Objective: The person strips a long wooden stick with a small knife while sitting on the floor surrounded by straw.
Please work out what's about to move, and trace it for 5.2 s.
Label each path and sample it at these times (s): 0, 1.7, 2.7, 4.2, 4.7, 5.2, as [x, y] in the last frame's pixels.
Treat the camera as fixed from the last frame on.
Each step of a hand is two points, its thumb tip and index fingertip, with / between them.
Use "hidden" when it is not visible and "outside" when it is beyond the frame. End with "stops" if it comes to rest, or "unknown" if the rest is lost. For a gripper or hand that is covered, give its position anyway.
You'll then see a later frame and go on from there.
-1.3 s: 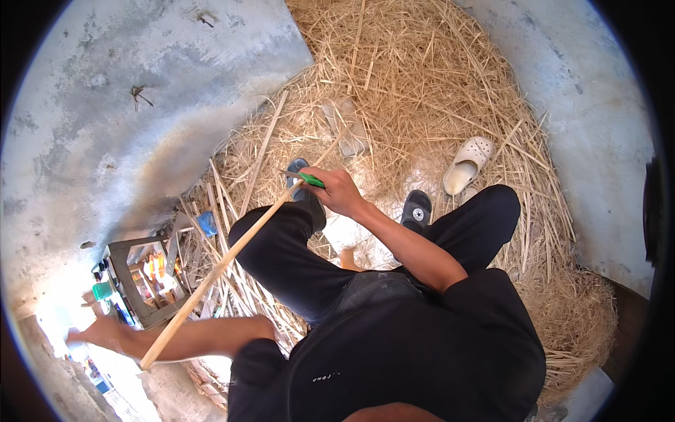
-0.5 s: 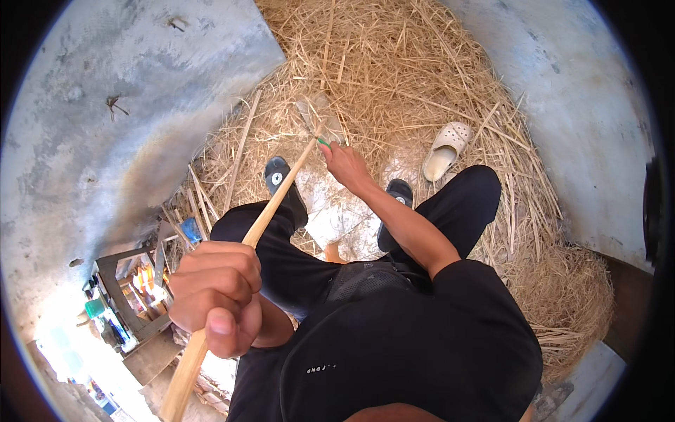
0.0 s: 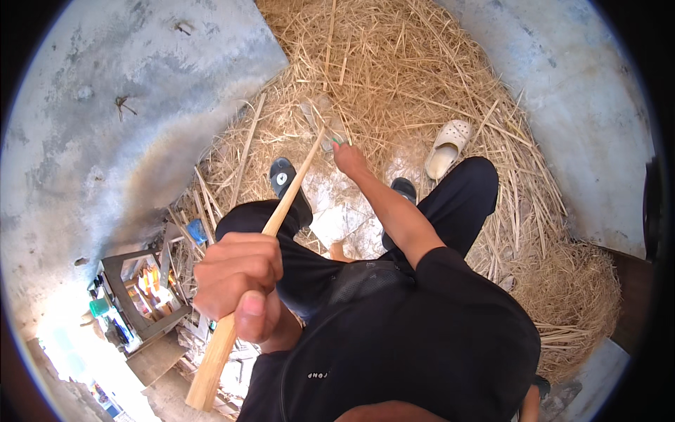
long flat bamboo stick: [283, 208] [256, 163] [243, 174] [256, 187] [255, 182] [261, 182]
small green-handled knife: [334, 142] [340, 147] [306, 145] [323, 153] [334, 143] [327, 137]
left hand: [246, 294]/[244, 296] [165, 235]/[193, 259] [146, 247]/[184, 266] [181, 257]/[209, 275] [187, 258]/[216, 278] [184, 263]/[208, 280]
right hand: [334, 143]/[343, 152] [335, 157]/[341, 162] [309, 153]/[317, 156] [325, 151]/[335, 156] [331, 147]/[342, 153] [333, 134]/[333, 150]

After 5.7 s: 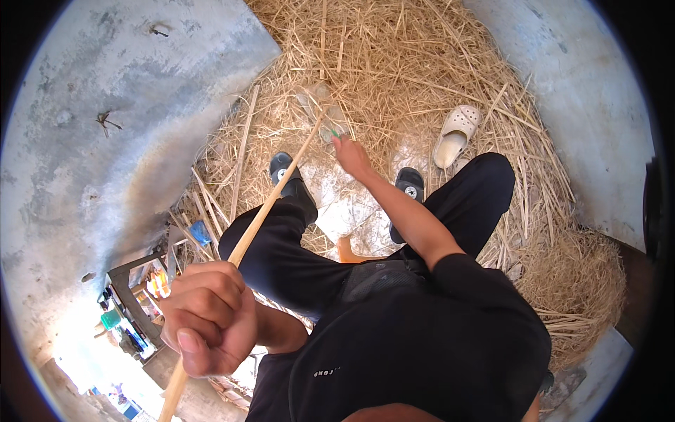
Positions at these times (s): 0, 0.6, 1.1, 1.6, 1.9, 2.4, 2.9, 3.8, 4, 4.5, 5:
long flat bamboo stick: [259, 217] [255, 212] [250, 226] [281, 222] [265, 221] [272, 224] [248, 224] [270, 235] [253, 216] [257, 208] [259, 212]
small green-handled knife: [333, 134] [332, 125] [313, 149] [336, 138] [323, 136] [332, 133] [313, 147] [355, 145] [342, 151] [325, 124] [333, 125]
left hand: [185, 336]/[210, 333] [176, 331]/[209, 330] [190, 335]/[218, 334] [222, 340]/[242, 335] [199, 338]/[222, 334] [220, 347]/[234, 339] [174, 323]/[192, 322] [216, 337]/[229, 332] [185, 332]/[205, 328] [192, 339]/[215, 331] [201, 334]/[211, 328]
right hand: [330, 140]/[339, 143] [333, 130]/[341, 138] [316, 162]/[326, 163] [334, 146]/[343, 146] [327, 144]/[334, 148] [333, 139]/[341, 146] [312, 153]/[321, 153] [348, 147]/[355, 152] [339, 156]/[346, 162] [328, 129]/[337, 135] [339, 118]/[335, 138]

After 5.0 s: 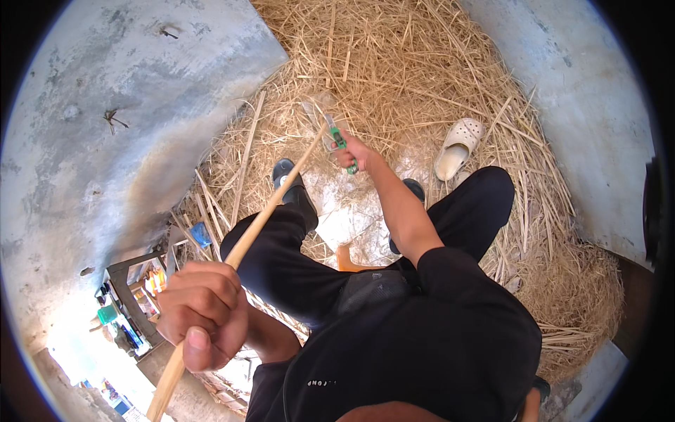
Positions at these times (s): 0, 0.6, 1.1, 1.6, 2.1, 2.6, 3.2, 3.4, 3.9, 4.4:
long flat bamboo stick: [260, 220] [260, 225] [281, 233] [280, 244] [278, 237] [269, 222] [283, 264] [284, 251] [275, 223] [275, 228]
small green-handled knife: [336, 135] [312, 174] [312, 177] [367, 159] [343, 148] [319, 148] [328, 133] [327, 136] [340, 133] [340, 139]
left hand: [200, 334]/[209, 329] [226, 344]/[225, 322] [281, 367]/[259, 339] [263, 369]/[248, 342] [266, 373]/[248, 346] [251, 363]/[237, 337] [265, 372]/[250, 337] [268, 373]/[250, 340] [251, 362]/[232, 332] [247, 363]/[228, 328]
right hand: [343, 129]/[339, 148] [323, 179]/[331, 184] [320, 185]/[331, 191] [355, 161]/[361, 162] [347, 155]/[356, 161] [323, 153]/[331, 156] [327, 140]/[339, 148] [328, 140]/[340, 146] [345, 127]/[344, 145] [337, 132]/[347, 139]

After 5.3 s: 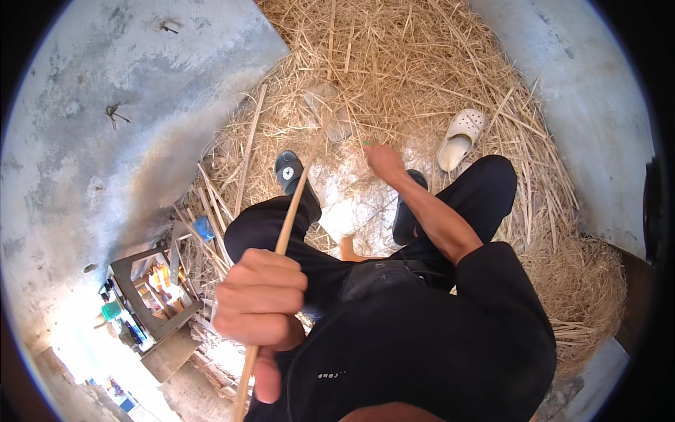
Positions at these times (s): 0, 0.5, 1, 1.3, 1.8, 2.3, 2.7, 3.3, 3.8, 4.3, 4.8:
long flat bamboo stick: [290, 216] [295, 222] [245, 191] [261, 205] [271, 213] [288, 222] [273, 193] [263, 221] [291, 212] [253, 200] [270, 193]
small green-handled knife: [366, 145] [345, 136] [334, 129] [317, 163] [318, 127] [335, 128] [336, 122] [324, 153] [380, 145] [336, 147] [341, 134]
left hand: [244, 404]/[255, 315] [288, 400]/[277, 322] [179, 365]/[165, 278] [211, 395]/[219, 300] [227, 391]/[236, 304] [259, 397]/[267, 314] [234, 389]/[248, 300] [225, 410]/[240, 321] [258, 416]/[274, 333] [182, 396]/[206, 312] [209, 398]/[234, 319]
right hand: [356, 144]/[363, 143] [351, 148]/[357, 148] [338, 138]/[344, 141] [320, 170]/[328, 169] [323, 141]/[333, 139] [336, 135]/[345, 135] [336, 123]/[337, 134] [325, 163]/[333, 163] [372, 153]/[374, 152] [341, 152]/[349, 158] [343, 134]/[352, 142]

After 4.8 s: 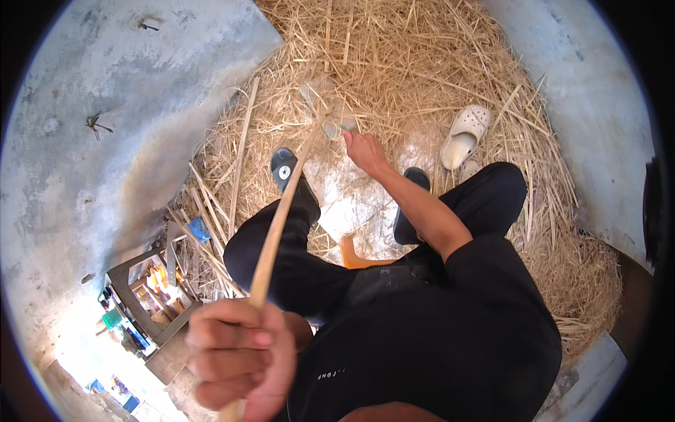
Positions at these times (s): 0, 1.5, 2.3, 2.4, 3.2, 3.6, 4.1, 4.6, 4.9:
long flat bamboo stick: [275, 230] [253, 247] [287, 254] [287, 255] [271, 253] [290, 246] [260, 262] [299, 271] [250, 246]
small green-handled knife: [344, 129] [320, 157] [334, 169] [334, 165] [332, 134] [338, 121] [326, 135] [358, 147] [341, 148]
left hand: outside/[251, 376] outside/[210, 350] outside/[265, 363] outside/[271, 364] [220, 418]/[228, 345] outside/[261, 366] [208, 410]/[226, 341] outside/[278, 362] [177, 406]/[194, 332]
right hand: [346, 129]/[354, 137] [325, 172]/[332, 174] [337, 177]/[350, 180] [337, 175]/[350, 177] [334, 137]/[342, 144] [336, 126]/[347, 130] [331, 146]/[335, 147] [355, 154]/[362, 150] [348, 159]/[350, 163]

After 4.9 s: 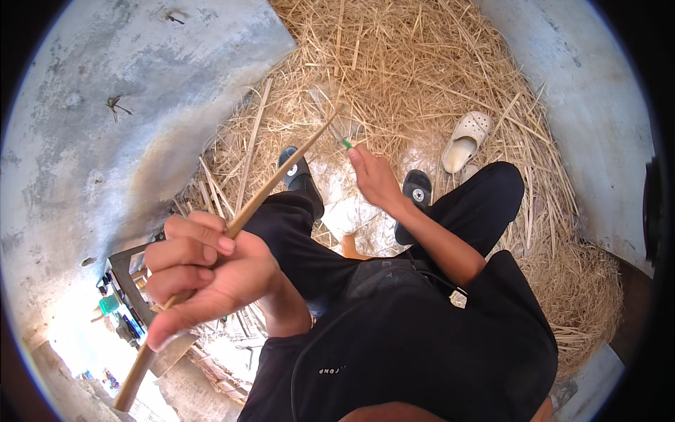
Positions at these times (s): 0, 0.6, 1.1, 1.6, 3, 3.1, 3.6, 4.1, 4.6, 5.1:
long flat bamboo stick: [259, 198] [293, 195] [283, 203] [307, 208] [270, 208] [286, 211] [280, 199] [286, 203] [267, 203] [298, 222]
small green-handled knife: [346, 143] [369, 152] [337, 151] [357, 126] [323, 155] [344, 140] [334, 157] [345, 155] [329, 142] [369, 139]
left hand: [163, 355]/[195, 276] [210, 373]/[240, 289] [205, 379]/[233, 296] [223, 374]/[253, 298] [184, 365]/[217, 293] [212, 384]/[243, 307] [203, 379]/[234, 294] [210, 386]/[244, 300] [174, 350]/[208, 282] [207, 361]/[248, 288]
right hand: [352, 153]/[354, 159] [370, 152]/[377, 159] [338, 158]/[350, 158] [354, 129]/[363, 134] [324, 161]/[338, 165] [346, 143]/[357, 152] [345, 163]/[351, 174] [351, 162]/[356, 175] [330, 151]/[341, 157] [366, 139]/[372, 144]

